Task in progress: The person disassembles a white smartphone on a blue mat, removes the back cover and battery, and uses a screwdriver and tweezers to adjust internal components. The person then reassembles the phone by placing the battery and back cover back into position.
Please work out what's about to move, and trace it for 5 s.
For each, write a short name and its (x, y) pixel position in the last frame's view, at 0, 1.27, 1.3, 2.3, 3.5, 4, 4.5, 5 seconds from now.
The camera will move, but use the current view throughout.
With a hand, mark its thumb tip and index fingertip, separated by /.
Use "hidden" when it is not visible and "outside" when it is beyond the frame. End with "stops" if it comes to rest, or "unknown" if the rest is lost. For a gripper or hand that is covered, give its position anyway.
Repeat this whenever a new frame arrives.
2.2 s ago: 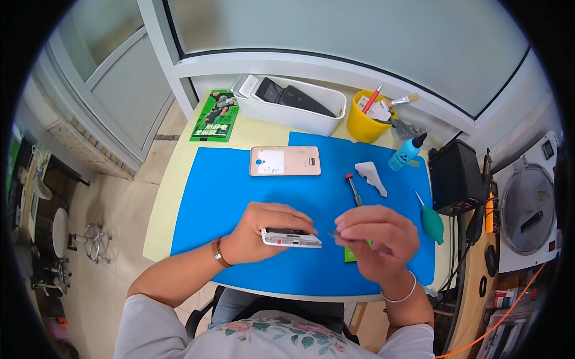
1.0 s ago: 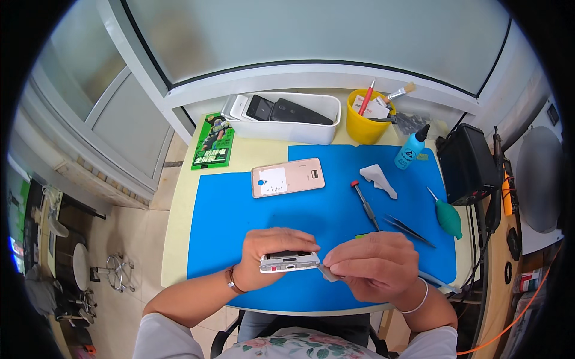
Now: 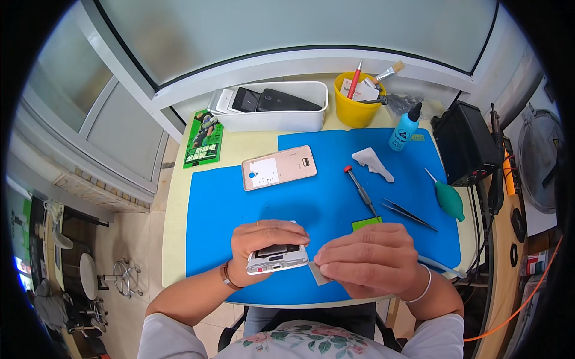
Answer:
white smartphone body: (278, 258) (303, 254) (303, 255) (298, 239) (297, 233) (304, 234) (305, 232) (299, 224)
thin metal prying blade: (319, 272) (333, 234) (334, 230) (295, 270) (302, 247) (309, 255) (310, 251) (306, 243)
small white speaker cover piece: (278, 262) (313, 267) (313, 266) (308, 238) (308, 230) (320, 232) (321, 228) (314, 220)
left hand: (303, 261)/(304, 242) (308, 266)/(319, 241) (307, 265)/(318, 240) (302, 255)/(320, 229) (296, 239)/(308, 221) (290, 236)/(301, 225) (282, 235)/(299, 223) (287, 228)/(292, 218)
right hand: (321, 273)/(321, 271) (330, 241)/(337, 234) (331, 235)/(338, 229) (307, 289)/(290, 273) (300, 254)/(295, 244) (307, 263)/(300, 253) (310, 259)/(304, 250) (310, 252)/(305, 244)

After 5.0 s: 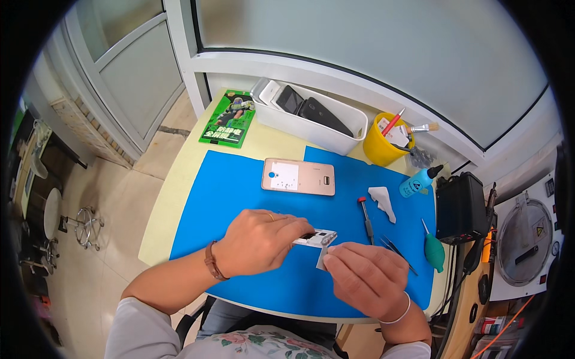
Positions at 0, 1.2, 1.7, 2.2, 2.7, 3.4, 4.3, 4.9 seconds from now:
white smartphone body: (309, 237) (309, 236) (309, 236) (308, 235) (307, 230) (302, 232) (291, 230) (290, 227)
thin metal prying blade: (323, 258) (330, 254) (323, 259) (322, 257) (321, 250) (326, 236) (316, 236) (313, 229)
small white speaker cover piece: (325, 237) (326, 237) (325, 236) (323, 235) (321, 228) (315, 230) hidden hidden
left hand: (295, 237)/(305, 230) (289, 238)/(307, 229) (288, 239)/(307, 229) (293, 236)/(301, 229) (292, 232)/(297, 228) (284, 235)/(293, 229) (280, 234)/(272, 231) (281, 232)/(272, 227)
right hand: (322, 267)/(323, 259) (328, 258)/(331, 251) (328, 269)/(326, 260) (323, 267)/(324, 260) (320, 259)/(322, 252) (327, 237)/(331, 232) (318, 237)/(322, 234) (316, 231)/(319, 227)

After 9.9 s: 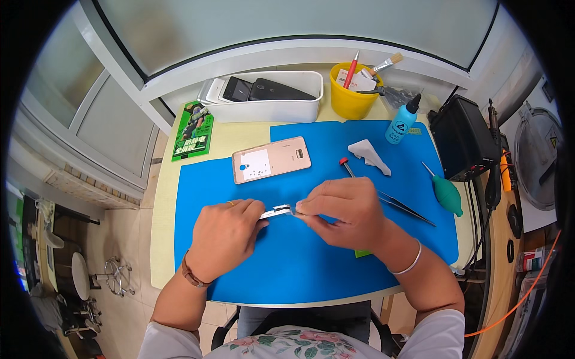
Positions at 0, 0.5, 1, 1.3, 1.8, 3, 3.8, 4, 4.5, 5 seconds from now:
white smartphone body: (270, 214) (274, 220) (278, 224) (280, 229) (266, 230) (274, 235) (278, 236) (275, 235) (271, 229) (273, 228)
thin metal prying blade: (295, 213) (307, 193) (321, 193) (322, 196) (328, 201) stops
small white speaker cover piece: (282, 207) (291, 155) stops
left hand: (263, 221)/(253, 220) (268, 225)/(264, 220) (275, 229)/(295, 222) (261, 254)/(294, 225) (254, 246)/(280, 201) (252, 244)/(277, 211) (250, 242)/(279, 210) (249, 242)/(278, 209) (249, 244)/(272, 207) (255, 244)/(275, 206)
right hand: (298, 214)/(303, 212) (310, 195)/(315, 193) (323, 195)/(330, 194) (323, 198)/(331, 191) (280, 268)/(286, 241) (304, 230)/(312, 223) (313, 230)/(320, 226) (305, 229)/(314, 225) (297, 217)/(303, 217) (301, 216)/(305, 214)

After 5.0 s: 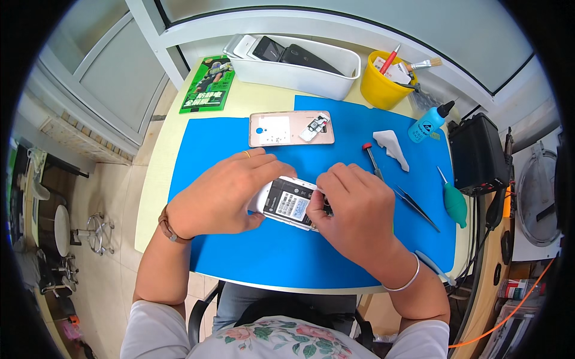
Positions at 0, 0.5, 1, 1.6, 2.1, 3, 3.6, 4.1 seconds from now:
white smartphone body: (287, 202) (293, 212) (300, 216) (300, 216) (301, 213) (304, 199) (302, 187) (300, 187)
red-capped precision screwdriver: (374, 162) (374, 162) (376, 170) (388, 149) (363, 152) (364, 154) (344, 186) (340, 194)
left hand: (260, 216)/(291, 178) (262, 210)/(298, 180) (269, 231)/(309, 182) (287, 249)/(319, 187) (281, 236)/(312, 220) (305, 251)/(322, 230) (293, 233)/(304, 212) (294, 229)/(297, 213)
right hand: (317, 194)/(323, 192) (317, 216)/(333, 220) (374, 166)/(389, 162) (385, 133)/(384, 138) (360, 134)/(359, 131) (357, 141)/(367, 129) (329, 190)/(345, 160) (320, 211)/(335, 181)

